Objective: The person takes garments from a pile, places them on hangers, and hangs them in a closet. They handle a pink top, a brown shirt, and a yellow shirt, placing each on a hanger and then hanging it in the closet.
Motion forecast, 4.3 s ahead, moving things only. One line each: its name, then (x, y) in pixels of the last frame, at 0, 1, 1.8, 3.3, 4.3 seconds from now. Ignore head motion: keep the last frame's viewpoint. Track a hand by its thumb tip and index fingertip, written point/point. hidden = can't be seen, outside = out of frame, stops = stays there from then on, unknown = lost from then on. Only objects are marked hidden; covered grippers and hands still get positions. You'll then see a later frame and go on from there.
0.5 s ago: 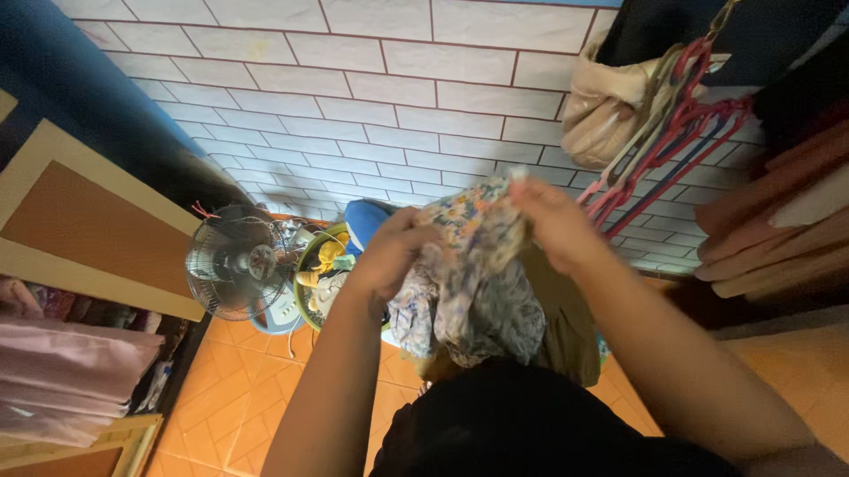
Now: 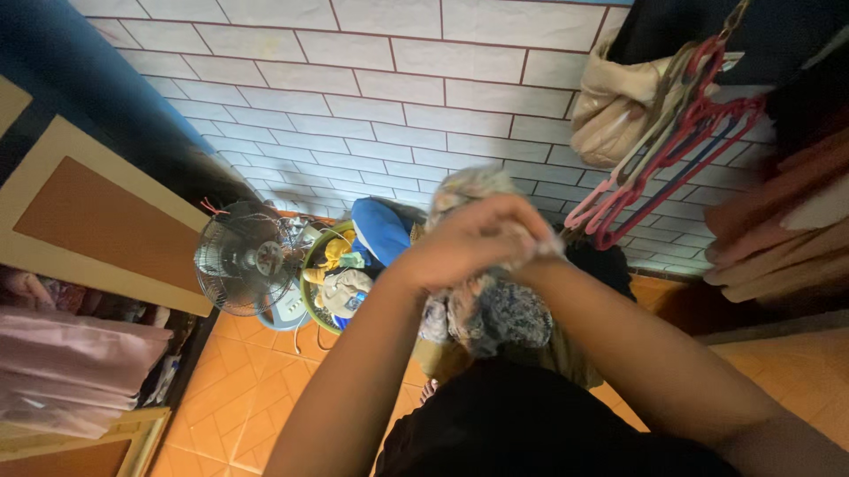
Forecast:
floral print garment: (480, 272) (516, 231) (504, 234) (467, 288) (499, 248)
left hand: (524, 241)/(532, 229) (527, 177)/(510, 172) (517, 183)/(503, 178) (444, 245)/(443, 223) (482, 238)/(478, 189)
right hand: (492, 252)/(504, 244) (517, 145)/(498, 134) (511, 150)/(487, 142) (454, 230)/(467, 216) (451, 170)/(439, 171)

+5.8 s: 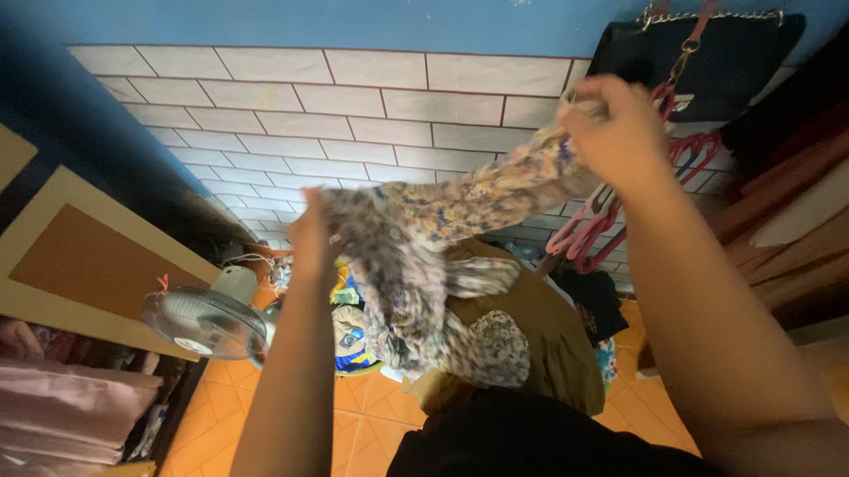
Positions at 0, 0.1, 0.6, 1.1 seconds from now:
floral print garment: (418, 252) (416, 265) (474, 241) (478, 280)
left hand: (309, 190)/(334, 208) (351, 185)/(358, 187) (492, 257)/(447, 238) (441, 211)/(455, 210)
right hand: (557, 123)/(578, 95) (503, 155)/(520, 109) (483, 148)/(477, 143) (477, 233)/(486, 213)

